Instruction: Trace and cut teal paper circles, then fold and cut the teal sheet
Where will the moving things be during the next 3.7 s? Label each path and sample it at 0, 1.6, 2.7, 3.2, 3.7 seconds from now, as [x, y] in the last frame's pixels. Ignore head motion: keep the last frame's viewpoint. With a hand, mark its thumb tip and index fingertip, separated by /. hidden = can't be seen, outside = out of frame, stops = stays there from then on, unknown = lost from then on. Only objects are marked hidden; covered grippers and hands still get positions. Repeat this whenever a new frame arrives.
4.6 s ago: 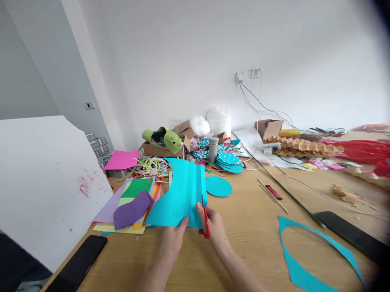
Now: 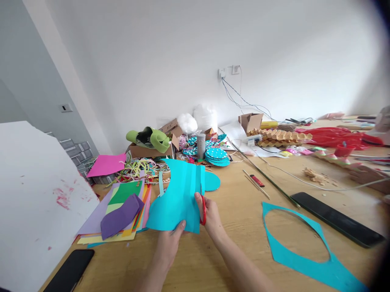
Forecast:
teal paper sheet: [179, 197] [181, 200] [184, 202] stops
red-handled scissors: [203, 208] [208, 203] [212, 200] [214, 199] [216, 198]
left hand: [183, 218]/[175, 205] [187, 220]/[176, 207] [190, 223]/[181, 210] stops
right hand: [195, 193]/[199, 208] [200, 189]/[205, 205] [205, 186]/[210, 203] [207, 185]/[212, 201] [210, 183]/[215, 200]

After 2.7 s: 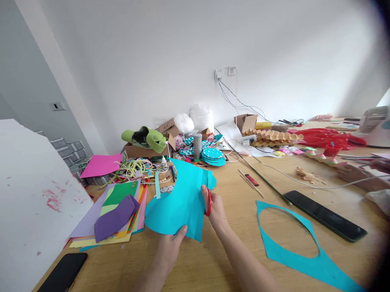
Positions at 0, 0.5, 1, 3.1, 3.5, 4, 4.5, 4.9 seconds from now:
teal paper sheet: [180, 202] [182, 203] [183, 203] [176, 195] [174, 195] [146, 193] stops
red-handled scissors: [208, 200] [210, 199] [212, 198] [202, 204] [202, 203] [185, 225] [183, 227] [183, 227]
left hand: [186, 223]/[177, 210] [186, 224]/[177, 209] [187, 225]/[178, 210] [175, 211]/[170, 203] [173, 208]/[170, 200] [148, 204]/[155, 201] [154, 204]/[164, 202] [155, 204]/[163, 203]
right hand: [201, 186]/[206, 202] [203, 184]/[208, 200] [206, 183]/[211, 199] [189, 201]/[197, 204] [189, 196]/[195, 204] [171, 216]/[179, 231] stops

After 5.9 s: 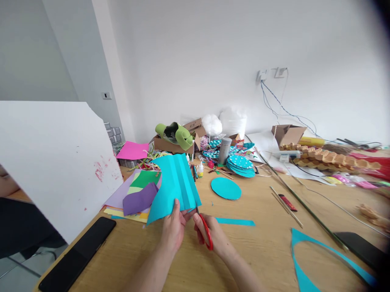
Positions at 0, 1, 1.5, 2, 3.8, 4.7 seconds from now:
teal paper sheet: [174, 187] [174, 188] [174, 187] [176, 188] [180, 190] [183, 191]
left hand: [180, 198]/[187, 200] [186, 200]/[185, 201] [185, 201]/[184, 200] [188, 204]/[185, 201] [192, 207]/[193, 206] [195, 208]/[196, 205]

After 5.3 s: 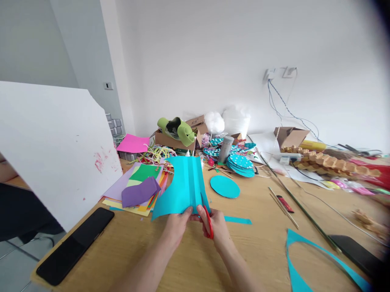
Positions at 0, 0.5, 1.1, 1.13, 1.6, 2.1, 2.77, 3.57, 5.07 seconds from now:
teal paper sheet: [183, 187] [185, 188] [185, 189] [185, 189] [188, 190] [187, 190] [190, 192] [193, 193] [195, 195]
red-handled scissors: [208, 218] [209, 218] [209, 217] [209, 217] [211, 217] [211, 217] [213, 216] [215, 214] [219, 213]
left hand: [195, 205]/[196, 202] [197, 207]/[197, 203] [198, 208]/[197, 202] [198, 208]/[197, 202] [201, 210]/[200, 206] [202, 210]/[202, 207] unknown
right hand: [195, 204]/[202, 221] [198, 202]/[203, 221] [198, 203]/[205, 220] [198, 203]/[205, 220] [200, 201]/[207, 218] [200, 202]/[206, 218] [202, 201]/[207, 216] [206, 198]/[211, 214] [210, 196]/[217, 214]

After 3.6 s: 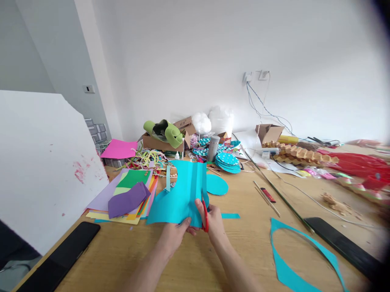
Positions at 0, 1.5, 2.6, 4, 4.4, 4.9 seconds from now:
teal paper sheet: [182, 195] [184, 196] [186, 198] hidden [192, 202] [191, 202]
red-handled scissors: [205, 213] [208, 212] [211, 210] [216, 209] [218, 207] [217, 207]
left hand: [195, 215]/[196, 216] [197, 218]/[197, 221] [199, 221]/[199, 227] unknown
right hand: [195, 199]/[201, 214] [198, 196]/[206, 213] [203, 194]/[211, 213] [210, 192]/[214, 211] stops

